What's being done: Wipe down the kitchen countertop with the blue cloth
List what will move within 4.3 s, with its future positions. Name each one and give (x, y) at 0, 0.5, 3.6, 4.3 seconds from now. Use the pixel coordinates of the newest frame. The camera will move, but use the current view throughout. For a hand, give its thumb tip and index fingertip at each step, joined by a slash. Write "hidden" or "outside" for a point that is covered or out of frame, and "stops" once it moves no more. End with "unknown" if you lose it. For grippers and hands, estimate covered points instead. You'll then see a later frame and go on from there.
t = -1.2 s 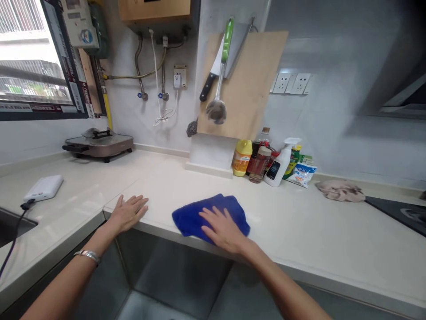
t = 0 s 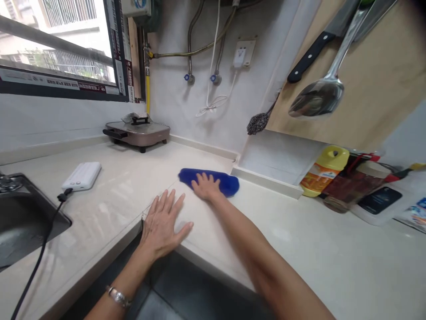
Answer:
blue cloth: (209, 182) (197, 205) outside (270, 222)
left hand: (189, 225)/(185, 196) (173, 206)/(166, 185) unknown
right hand: (192, 182)/(198, 175) (179, 224)/(176, 205) outside (258, 224)/(250, 204)

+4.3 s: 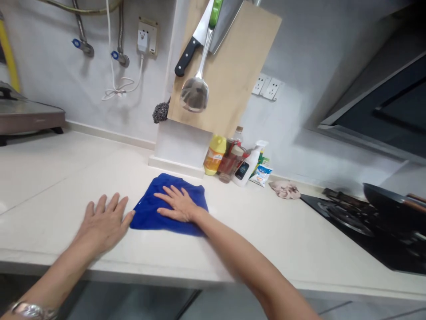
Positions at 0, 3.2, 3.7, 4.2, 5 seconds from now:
blue cloth: (170, 206) (350, 246) (344, 263) (275, 256) (175, 242)
right hand: (156, 212)/(156, 194) (330, 231)/(336, 230) (326, 255)/(326, 243) (262, 262)/(259, 237) (151, 264)/(161, 226)

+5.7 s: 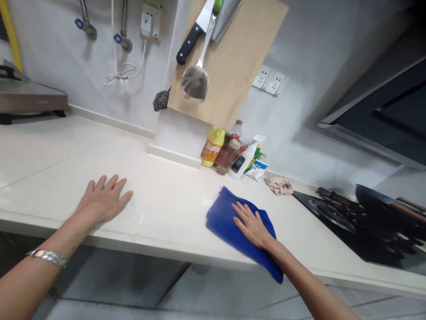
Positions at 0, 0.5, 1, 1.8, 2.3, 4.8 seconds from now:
blue cloth: (244, 230) (212, 196) (145, 191) (143, 195) (126, 179) (29, 154)
left hand: (130, 193)/(124, 180) (130, 194)/(124, 181) (138, 194)/(139, 175) (170, 200)/(163, 185) (147, 183)/(145, 171) (69, 151)/(59, 144)
right hand: (234, 218)/(232, 205) (200, 185)/(207, 181) (132, 186)/(140, 173) (201, 189)/(193, 189) (196, 194)/(189, 195) (181, 210)/(173, 215)

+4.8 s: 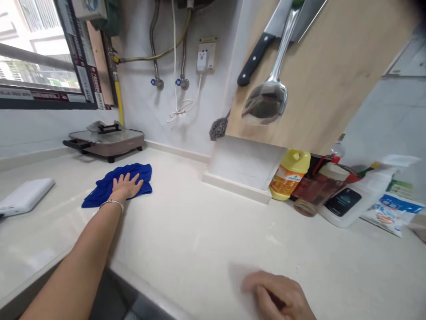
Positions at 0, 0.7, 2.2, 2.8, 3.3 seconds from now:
blue cloth: (121, 185) (127, 226) outside (250, 276) (232, 219)
left hand: (143, 181)/(138, 174) (163, 223)/(153, 207) outside (281, 282)/(273, 252) (255, 222)/(247, 208)
right hand: (259, 288)/(247, 293) (280, 261)/(269, 261) (307, 249)/(296, 245) (305, 250)/(294, 247) (299, 255)/(290, 253)

